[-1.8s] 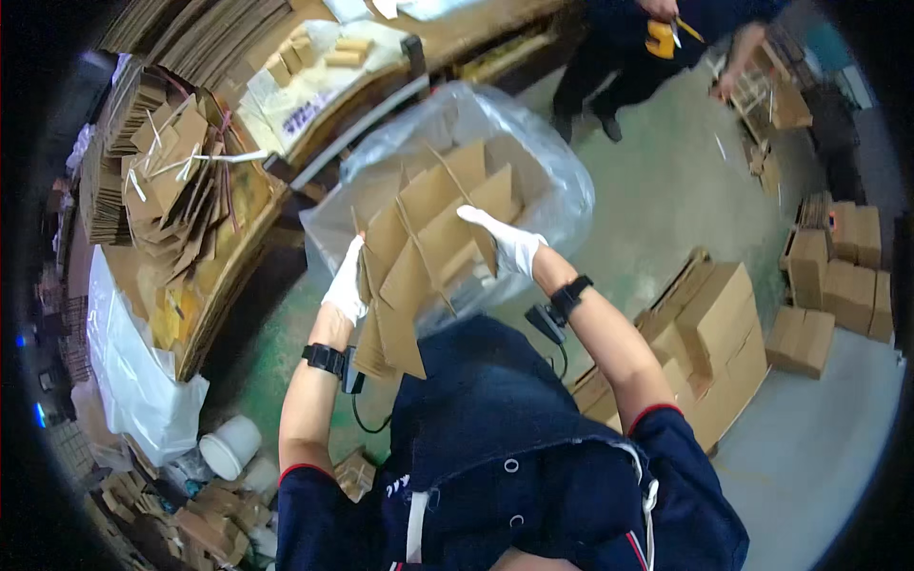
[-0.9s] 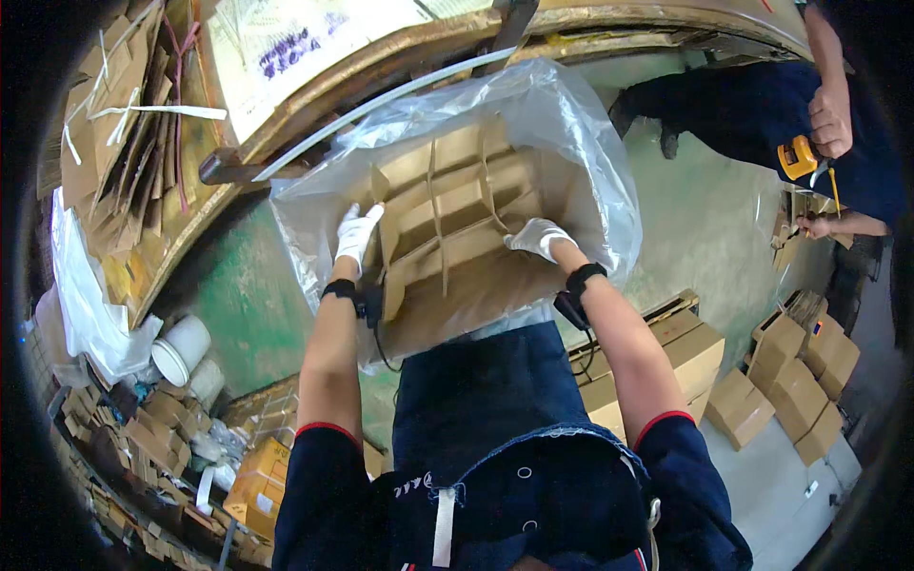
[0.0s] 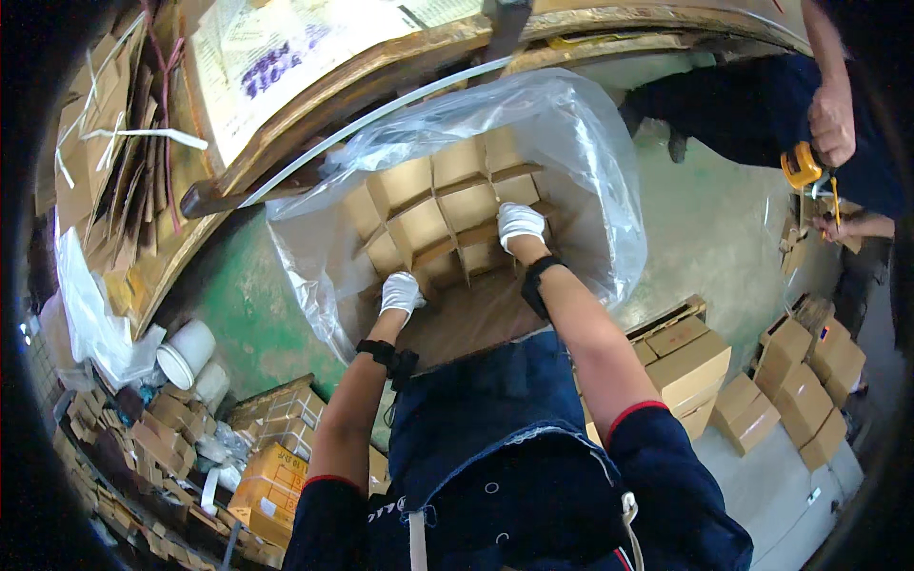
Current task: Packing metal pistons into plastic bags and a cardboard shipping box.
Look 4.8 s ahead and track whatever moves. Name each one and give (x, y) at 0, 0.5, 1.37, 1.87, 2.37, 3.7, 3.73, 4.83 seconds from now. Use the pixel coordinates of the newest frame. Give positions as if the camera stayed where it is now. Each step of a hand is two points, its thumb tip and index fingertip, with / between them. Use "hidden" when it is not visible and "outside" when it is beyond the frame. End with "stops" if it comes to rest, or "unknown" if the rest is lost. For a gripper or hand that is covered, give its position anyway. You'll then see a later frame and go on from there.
left hand: (414, 295)/(406, 286) (404, 279)/(401, 271) (526, 341)/(527, 330) (446, 333)/(438, 324) (515, 309)/(507, 296) (558, 314)/(546, 301) (556, 314)/(544, 301) (648, 213)/(636, 209)
right hand: (506, 218)/(506, 220) (513, 274)/(518, 280) (609, 352)/(605, 349) (598, 380)/(595, 381) (627, 365)/(618, 364) (619, 367)/(608, 370) (618, 369)/(606, 372) (709, 323)/(699, 324)

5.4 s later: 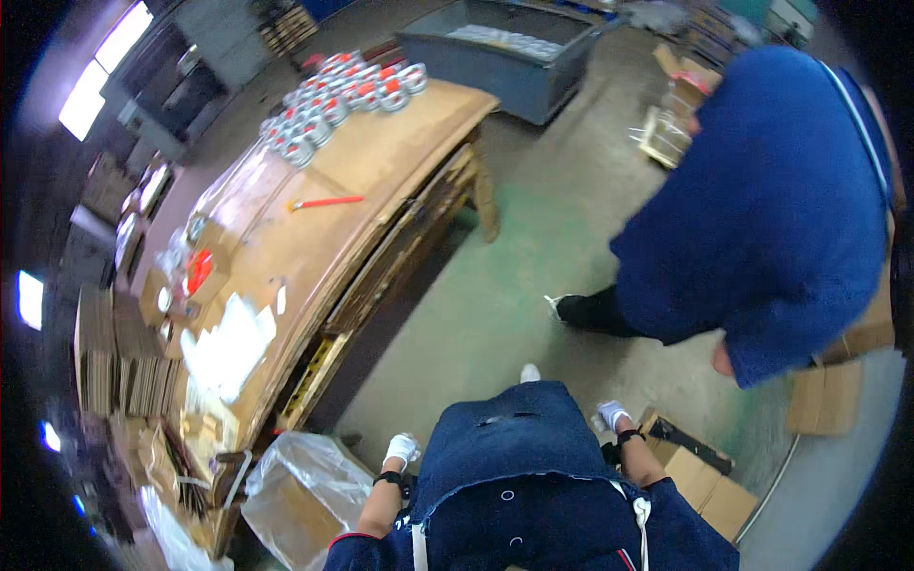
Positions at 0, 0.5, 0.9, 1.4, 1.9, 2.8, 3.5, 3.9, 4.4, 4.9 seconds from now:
metal piston: (391, 94) (391, 94) (391, 94) (391, 94) (391, 94) (351, 143) (345, 206) (346, 203) (340, 205) (301, 262)
clear plastic bag: hidden hidden hidden hidden hidden hidden hidden hidden (247, 314) (276, 289)
left hand: (416, 437)/(418, 440) (392, 418)/(395, 418) (306, 363)/(304, 368) (272, 354)/(266, 351) (271, 367)/(270, 367) (269, 373)/(268, 377) (270, 359)/(272, 365) (276, 353)/(275, 355) (257, 323)/(251, 320) (288, 286)/(288, 288)
right hand: (593, 406)/(590, 414) (522, 308)/(522, 315) (402, 265)/(405, 264) (354, 195)/(359, 196) (380, 152)/(393, 151) (358, 142)/(370, 138) (347, 233)/(358, 220) (348, 228)/(355, 216) (344, 227)/(353, 218) (301, 254)/(308, 266)

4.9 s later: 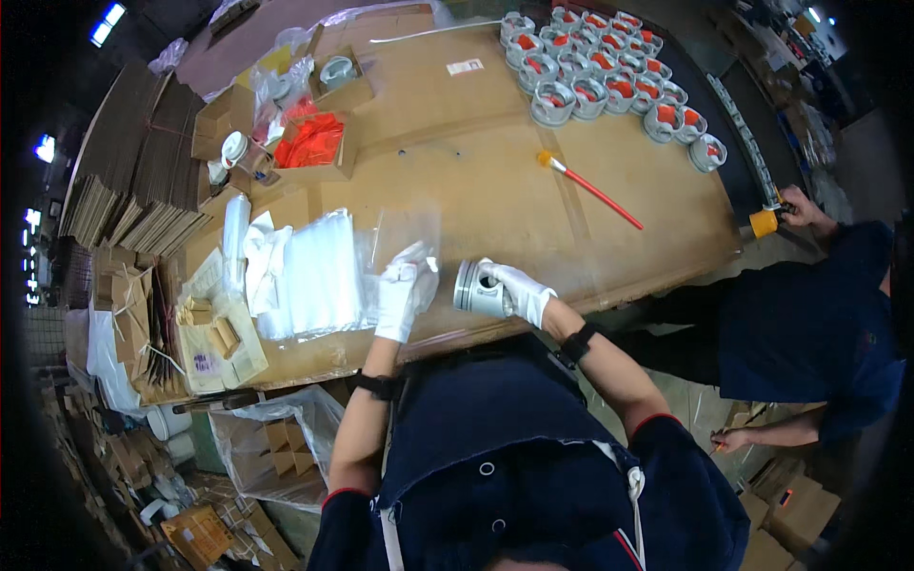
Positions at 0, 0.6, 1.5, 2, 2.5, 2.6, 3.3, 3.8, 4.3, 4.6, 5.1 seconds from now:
metal piston: (481, 288) (490, 291) (474, 267) (477, 292) (439, 234) (474, 228) (447, 248) (444, 251) (377, 157) stops
clear plastic bag: (404, 257) (413, 276) (424, 282) (421, 264) (436, 226) (480, 234) (445, 248) (447, 251) (380, 159) stops
left hand: (424, 266)/(420, 265) (457, 270)/(463, 267) (441, 283)/(446, 276) (430, 282)/(438, 274) (473, 314)/(476, 308) (469, 311)/(475, 303) (442, 261)/(443, 243) (452, 275)/(446, 251) (397, 222)/(399, 212) (451, 297)/(454, 301) (442, 325)/(436, 337)
right hand: (478, 261)/(471, 273) (493, 267)/(484, 274) (485, 252)/(472, 257) (473, 277)/(461, 281) (446, 221)/(438, 229) (457, 225)/(456, 224) (450, 262)/(456, 260) (539, 282)/(531, 292) (536, 279)/(527, 289) (544, 279)/(535, 290) (546, 278)/(535, 287)

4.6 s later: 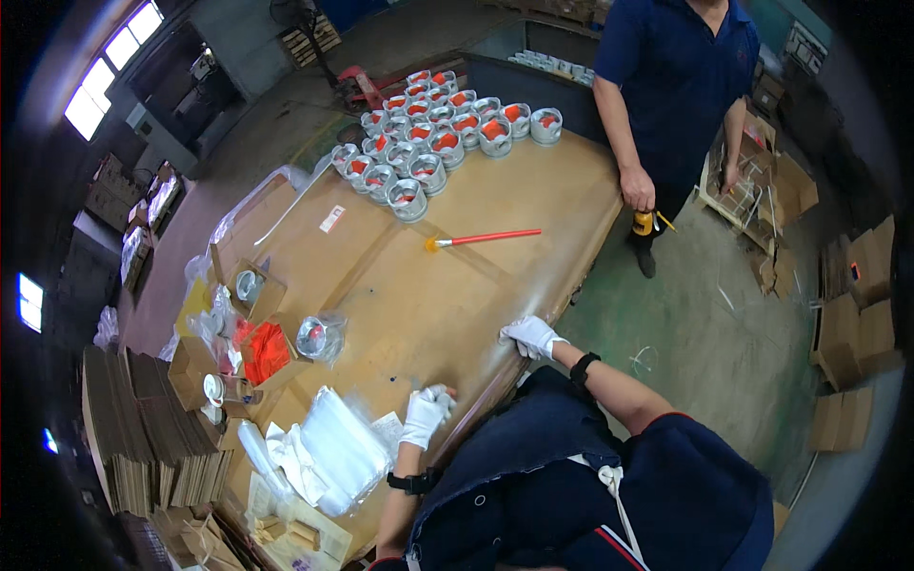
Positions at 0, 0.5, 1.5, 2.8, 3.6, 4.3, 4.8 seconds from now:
left hand: (447, 396)/(452, 398) (455, 421)/(458, 433) (441, 465)/(439, 480) (440, 466)/(441, 478) (436, 474)/(432, 480) (440, 482)/(441, 493) (448, 487)/(448, 496)
right hand: (502, 331)/(503, 344) (503, 329)/(502, 341) (504, 335)/(502, 346) (503, 337)/(502, 348) (497, 344)/(498, 355) (551, 133)/(552, 135) (545, 140)/(549, 141)

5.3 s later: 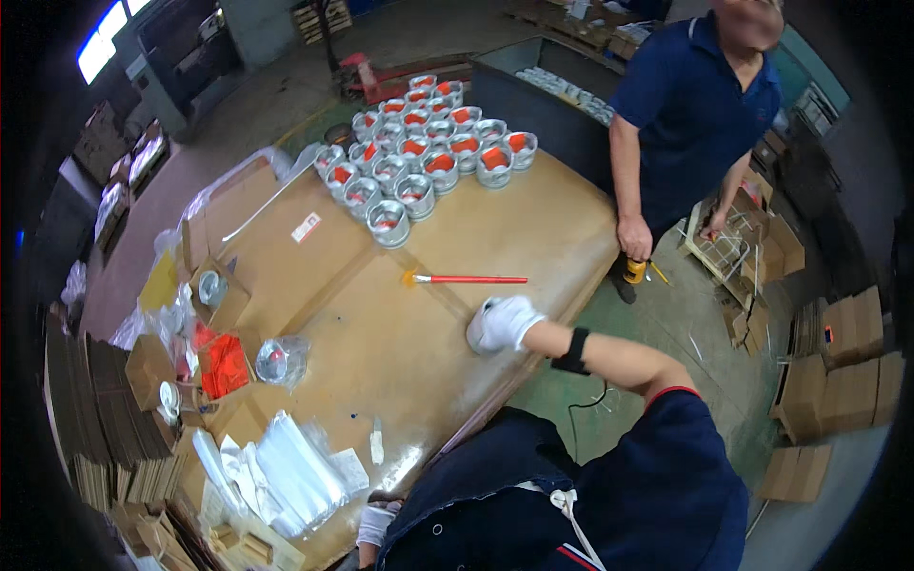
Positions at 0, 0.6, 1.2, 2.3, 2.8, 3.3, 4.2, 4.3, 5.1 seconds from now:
metal piston: (487, 327) (479, 349) (481, 346) (464, 377) (450, 394) (391, 397) (382, 410) (382, 413) (328, 362)
clear plastic bag: hidden hidden hidden hidden (342, 393) (364, 397) (384, 413) (386, 414) (334, 360)
left hand: (397, 502)/(396, 509) (341, 476)/(329, 468) (339, 484)/(335, 480) (343, 465)/(335, 461) (366, 409)/(366, 407) (360, 411)/(363, 414) (361, 416)/(368, 403) (368, 414)/(374, 402) (352, 372)/(342, 363)
right hand: (488, 332)/(491, 327) (477, 357)/(477, 355) (475, 352)/(475, 349) (459, 367)/(465, 374) (441, 383)/(452, 395) (386, 400)/(387, 404) (442, 372)/(441, 365) (434, 382)/(432, 375) (443, 331)/(440, 330)

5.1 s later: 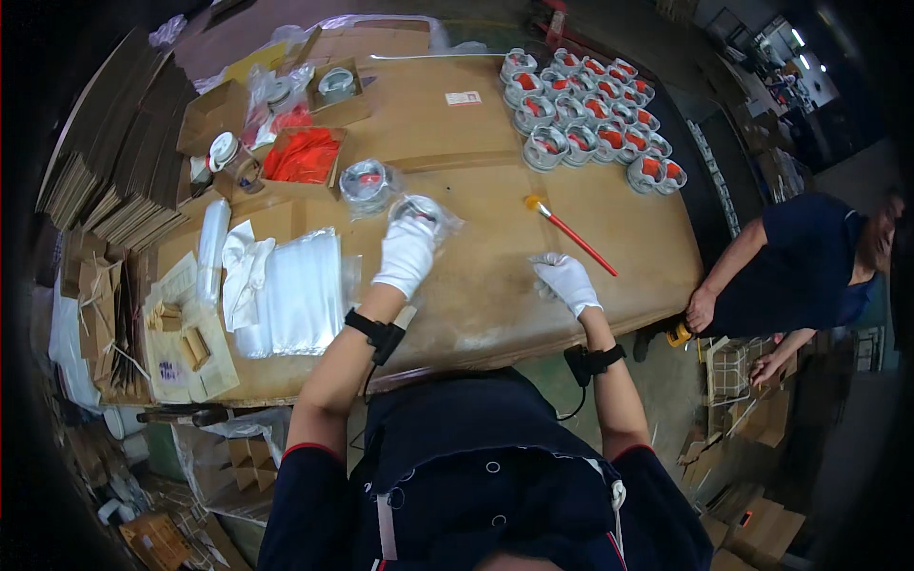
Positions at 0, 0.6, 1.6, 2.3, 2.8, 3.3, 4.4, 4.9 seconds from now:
metal piston: (546, 148) (550, 149) (539, 308) (524, 314) (430, 283) (439, 285) (433, 291) (431, 289)
clear plastic bag: hidden hidden (320, 286) (377, 270) (385, 279) (422, 264) (436, 292) (430, 292)
left hand: (428, 243)/(425, 230) (329, 348)/(321, 340) (316, 326)/(315, 314) (390, 296)/(394, 289) (414, 301)/(413, 287) (441, 333)/(437, 329) (413, 288)/(420, 275) (444, 305)/(441, 298)
right hand: (536, 264)/(531, 262) (534, 149)/(543, 146) (537, 297)/(541, 319) (520, 309)/(525, 325) (422, 308)/(423, 293) (435, 276)/(424, 280) (496, 272)/(496, 266) (419, 230)/(428, 223)

